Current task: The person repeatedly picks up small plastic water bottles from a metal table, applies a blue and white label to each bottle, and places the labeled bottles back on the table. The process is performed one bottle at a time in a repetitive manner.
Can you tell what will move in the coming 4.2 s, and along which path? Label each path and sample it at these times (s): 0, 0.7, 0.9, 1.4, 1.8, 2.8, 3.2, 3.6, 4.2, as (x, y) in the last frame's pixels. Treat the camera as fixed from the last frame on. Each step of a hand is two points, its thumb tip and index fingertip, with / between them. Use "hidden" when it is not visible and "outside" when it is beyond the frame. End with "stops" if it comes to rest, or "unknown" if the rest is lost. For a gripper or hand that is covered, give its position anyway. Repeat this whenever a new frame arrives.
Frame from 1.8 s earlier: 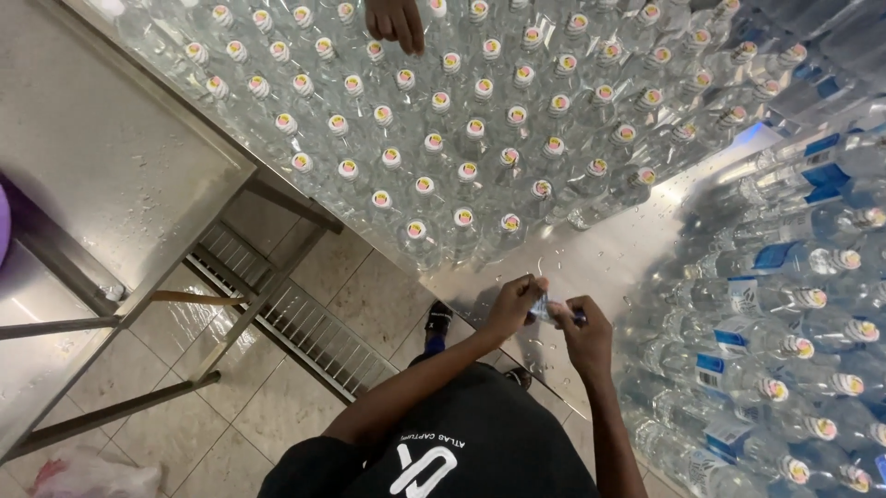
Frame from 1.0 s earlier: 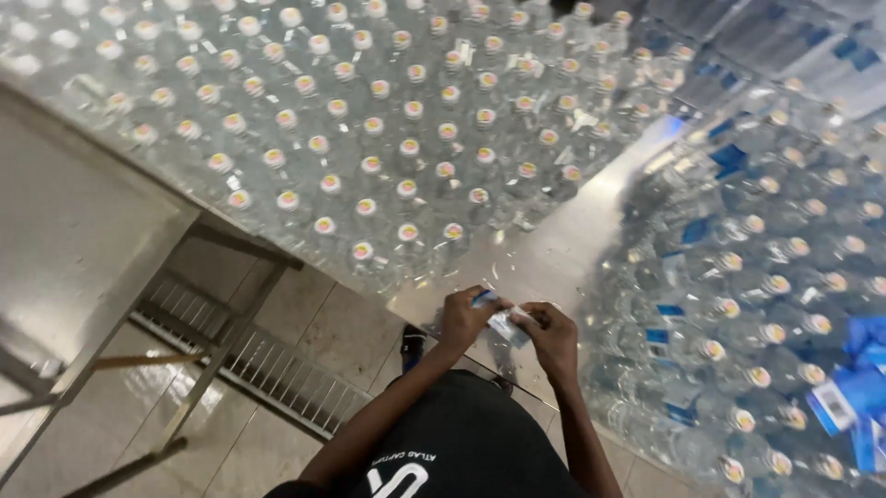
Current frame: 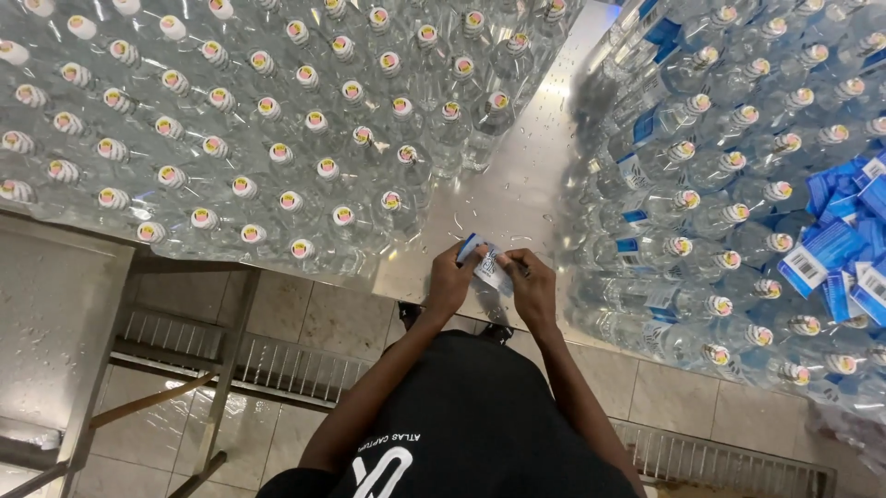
blue and white label sleeve: (486, 264) (479, 256) (471, 255) (485, 263) (495, 259) (509, 252) (502, 255) (495, 257) (480, 262)
left hand: (484, 249)/(483, 255) (482, 250)/(479, 246) (474, 238)/(481, 263) (477, 239)/(481, 261) (497, 259)/(491, 247) (480, 250)/(476, 244) (484, 248)/(485, 245) (482, 251)/(479, 238) (466, 253)/(469, 248)
right hand: (500, 255)/(501, 260) (499, 240)/(505, 258) (447, 280)/(467, 286) (489, 260)/(502, 257) (494, 258)/(503, 277) (513, 247)/(514, 248) (508, 247)/(512, 245) (503, 248)/(502, 246) (491, 246)/(489, 259)

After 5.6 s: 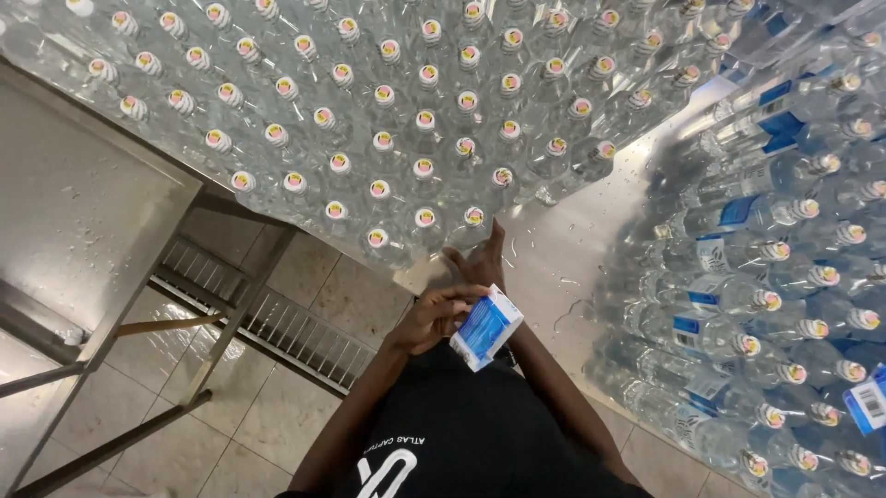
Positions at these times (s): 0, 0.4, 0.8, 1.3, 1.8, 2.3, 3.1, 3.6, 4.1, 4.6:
blue and white label sleeve: (486, 328) (482, 300) (548, 295) (604, 299) (625, 302) (609, 311) hidden hidden hidden hidden
clear plastic water bottle: (472, 228) (505, 255) (585, 292) (599, 304) (623, 318) (618, 308) (603, 302) (595, 298) (587, 296) (614, 329)
left hand: (466, 301)/(488, 287) (464, 291)/(477, 261) (531, 269)/(542, 260) (585, 284)/(610, 275) (627, 328)/(646, 269) (609, 312)/(650, 276) (584, 278)/(602, 267) (569, 272)/(587, 268) (565, 273)/(570, 274) (609, 303)/(606, 306)
right hand: (443, 249)/(490, 215) (482, 268)/(519, 247) (541, 294)/(591, 277) (561, 311)/(603, 283) (632, 319)/(634, 301) (633, 313)/(633, 295) (624, 304)/(623, 284) (625, 308)/(621, 284) (591, 319)/(604, 289) (573, 327)/(622, 330)

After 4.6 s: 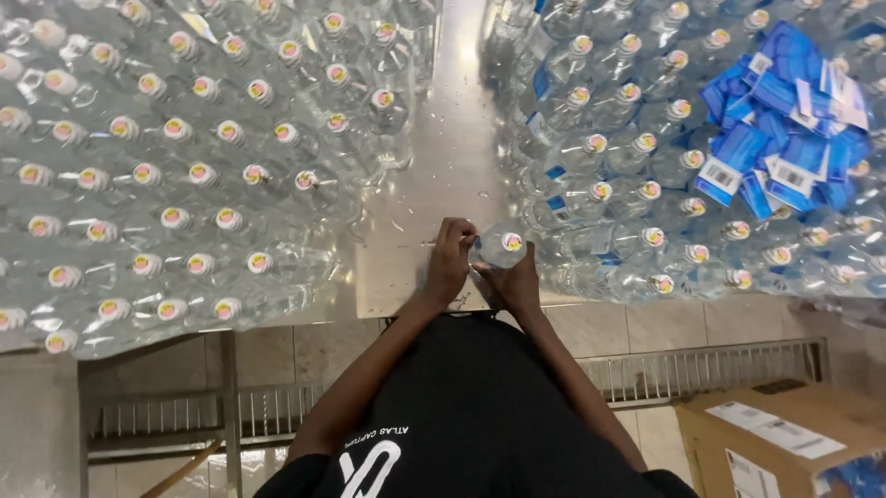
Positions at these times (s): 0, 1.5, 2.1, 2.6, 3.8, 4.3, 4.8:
blue and white label sleeve: hidden (472, 227) (416, 253) (423, 250) (389, 275) (369, 301) (360, 314)
clear plastic water bottle: (503, 248) (573, 241) stops
blue and white label sleeve: hidden (472, 227) (416, 253) (423, 250) (389, 275) (369, 301) (360, 314)
left hand: (472, 232)/(473, 236) (463, 215)/(465, 220) (401, 208)/(405, 247) (429, 245)/(419, 227) (369, 288)/(370, 240) (382, 314)/(372, 272) (358, 299)/(351, 274)
right hand: (471, 267)/(518, 241) (509, 214)/(506, 223) (423, 243)/(440, 210) (430, 250)/(437, 249) (410, 252)/(406, 263) (369, 161)/(396, 109) (339, 167)/(353, 115)

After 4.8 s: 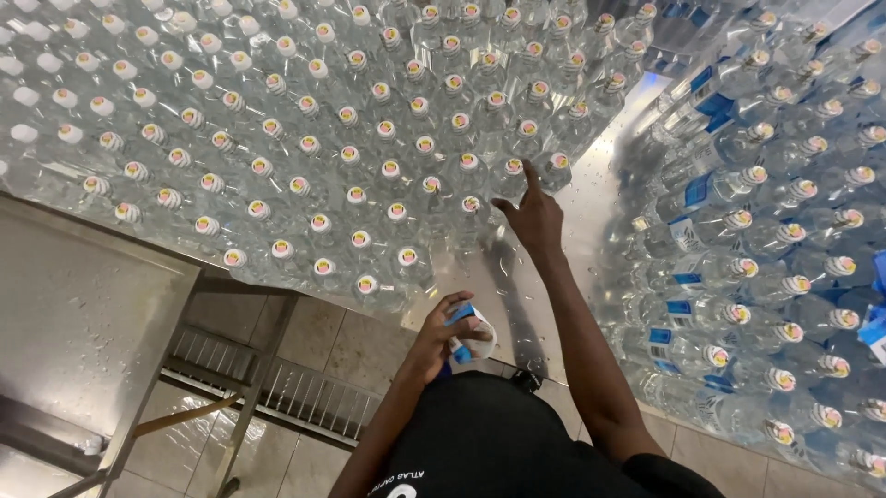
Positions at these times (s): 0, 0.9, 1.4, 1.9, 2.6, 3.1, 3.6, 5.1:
blue and white label sleeve: (471, 333) (504, 283) (547, 273) (574, 284) hidden hidden hidden hidden
clear plastic water bottle: (507, 183) (550, 280) (565, 283) (582, 289) (557, 278) (553, 278) stops
blue and white label sleeve: (471, 333) (504, 283) (547, 273) (574, 284) hidden hidden hidden hidden
left hand: (478, 320)/(473, 295) (479, 287)/(483, 246) (532, 285)/(547, 251) (572, 287)/(581, 230) (538, 264)/(549, 245) (530, 263)/(544, 247) (528, 266)/(540, 251) (520, 274)/(525, 267)
right hand: (495, 201)/(525, 163) (535, 299)/(561, 257) (578, 299)/(589, 276) (592, 280)/(596, 267) (576, 279)/(571, 255) (576, 278)/(571, 254) (583, 280)/(572, 257) (532, 309)/(559, 271)

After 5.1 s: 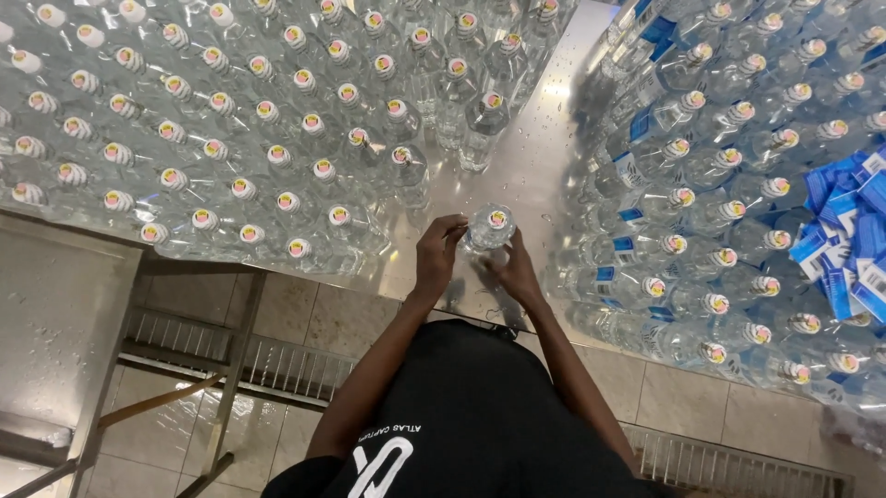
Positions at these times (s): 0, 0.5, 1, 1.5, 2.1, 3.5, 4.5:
clear plastic water bottle: (491, 227) (512, 265) (620, 338) (631, 336) stops
blue and white label sleeve: hidden hidden hidden hidden outside (453, 252) (496, 221)
left hand: (460, 226)/(465, 219) (487, 247)/(492, 250) (594, 316)/(596, 309) (588, 296)/(573, 278) (553, 292)/(548, 271) (439, 197)/(438, 240) (494, 223)/(485, 231)
right hand: (481, 262)/(507, 221) (482, 279)/(520, 261) (585, 328)/(626, 345) (769, 385)/(770, 381) outside (440, 258)/(462, 240) (504, 235)/(519, 239)

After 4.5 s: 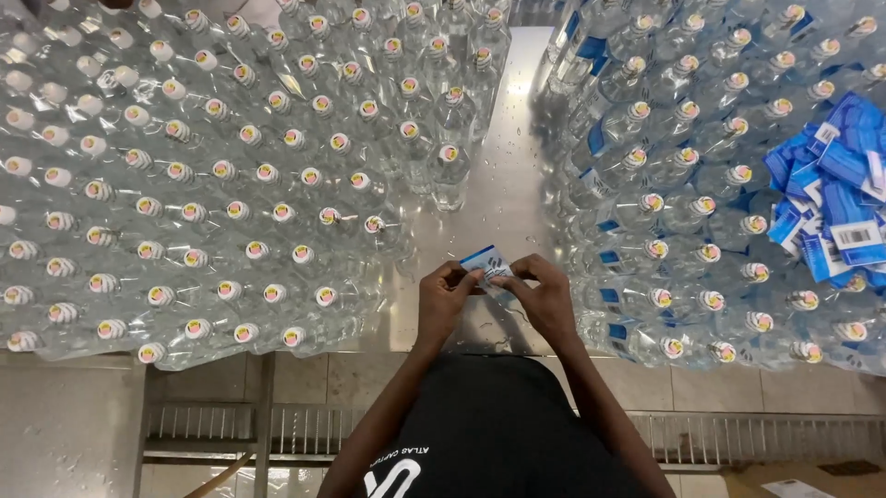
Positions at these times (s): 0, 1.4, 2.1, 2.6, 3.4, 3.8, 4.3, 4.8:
blue and white label sleeve: (486, 266) (440, 316) (444, 333) (438, 300) (479, 253) (487, 254) (492, 249) (499, 253)
clear plastic water bottle: (453, 116) (453, 116) (453, 116) (467, 175) (491, 246) (492, 258) stops
left hand: (485, 269)/(478, 278) (446, 334)/(443, 273) (429, 335)/(439, 298) (414, 301)/(419, 267) (481, 277)/(465, 226) (487, 281)/(472, 227) (489, 267)/(493, 199) (497, 260)/(529, 203)
right hand: (498, 277)/(512, 278) (439, 215)/(468, 171) (443, 157)/(476, 116) (441, 198)/(478, 155) (465, 275)/(499, 226) (504, 271)/(534, 222) (518, 252)/(516, 233) (509, 250)/(514, 226)

